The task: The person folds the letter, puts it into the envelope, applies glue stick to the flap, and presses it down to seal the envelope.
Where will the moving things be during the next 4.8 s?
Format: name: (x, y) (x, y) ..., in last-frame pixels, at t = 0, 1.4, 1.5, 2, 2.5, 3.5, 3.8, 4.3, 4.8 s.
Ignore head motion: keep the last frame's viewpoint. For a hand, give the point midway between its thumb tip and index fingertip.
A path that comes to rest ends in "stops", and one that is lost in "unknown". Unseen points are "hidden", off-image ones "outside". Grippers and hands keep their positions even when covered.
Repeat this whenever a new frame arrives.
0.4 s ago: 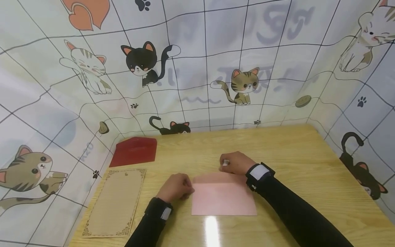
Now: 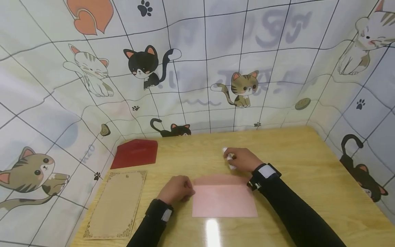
white glue stick: (229, 159) (222, 168) (222, 168) (218, 170) (221, 176) (213, 174) (214, 170) (209, 163) (208, 162)
clear glue stick cap: (225, 150) hidden hidden hidden hidden hidden (244, 160) (258, 164) (270, 167)
left hand: (195, 192) (227, 169) (227, 170) (224, 174) (226, 179) (221, 179) (222, 174) (216, 163) (216, 162)
right hand: (228, 160) (228, 163) (229, 163) (225, 170) (227, 170) unknown

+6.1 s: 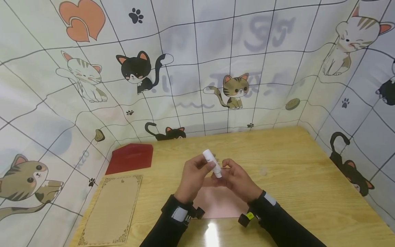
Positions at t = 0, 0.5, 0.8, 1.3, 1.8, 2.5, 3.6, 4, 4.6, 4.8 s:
white glue stick: (212, 163) (214, 164) (212, 164) (211, 163) (213, 165) (213, 164) (214, 162) (219, 164) (222, 169) (221, 170)
left hand: (217, 160) (218, 162) (216, 164) (215, 163) (218, 161) (217, 164) (217, 160) (222, 165) (207, 204) (211, 208)

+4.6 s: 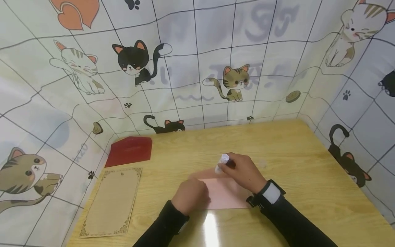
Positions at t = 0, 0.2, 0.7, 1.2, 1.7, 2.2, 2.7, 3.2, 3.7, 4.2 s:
pink envelope: (220, 190) (219, 185) (218, 178) stops
white glue stick: (222, 163) (220, 163) (213, 162) (219, 162) (222, 160) (209, 161) (221, 159) (224, 159) (213, 162) (227, 162)
left hand: (207, 196) (211, 200) (211, 189) stops
right hand: (224, 165) (222, 166) (216, 167) (221, 164) (224, 164) (212, 165) (224, 162) (227, 162) (215, 165) (228, 163)

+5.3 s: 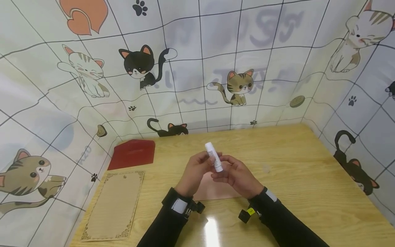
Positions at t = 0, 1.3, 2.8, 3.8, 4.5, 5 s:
white glue stick: (214, 157) (215, 158) (217, 160) (217, 160) (222, 159) (248, 172)
left hand: (220, 156) (220, 157) (220, 160) (220, 160) (224, 160) (206, 155)
right hand: (222, 164) (223, 166) (226, 171) (227, 169) (225, 170) (254, 180)

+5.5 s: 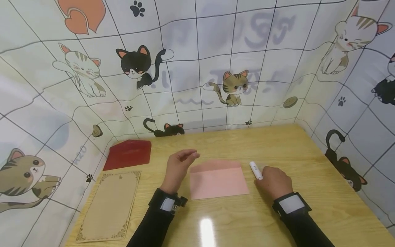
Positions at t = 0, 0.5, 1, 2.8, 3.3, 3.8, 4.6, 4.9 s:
left hand: (199, 154) (206, 166) (212, 179) (212, 184) (216, 186) (209, 186) (198, 187) (210, 196)
right hand: (264, 183) (250, 168) (226, 177) (227, 181) (226, 181) (233, 181) (240, 190) (237, 194)

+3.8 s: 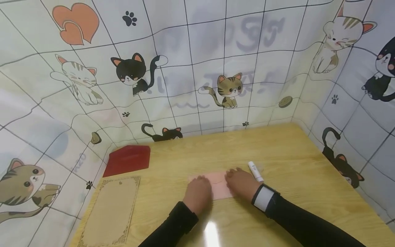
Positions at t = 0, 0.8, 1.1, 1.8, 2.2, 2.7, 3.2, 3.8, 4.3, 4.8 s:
pink envelope: (217, 185) (215, 185) (213, 181) (204, 150) stops
tan letter paper with ornate border: (110, 212) (110, 212) (110, 212) (110, 212) (110, 212) (119, 209) (119, 208) (158, 172) (206, 166) (209, 163)
left hand: (207, 188) (196, 189) (208, 198) (202, 163) (195, 158) (116, 187) (114, 200) (144, 162) (194, 150) (188, 160)
right hand: (231, 182) (238, 191) (235, 195) (221, 163) (222, 161) (208, 185) (207, 197) (207, 176) (215, 162) (231, 160)

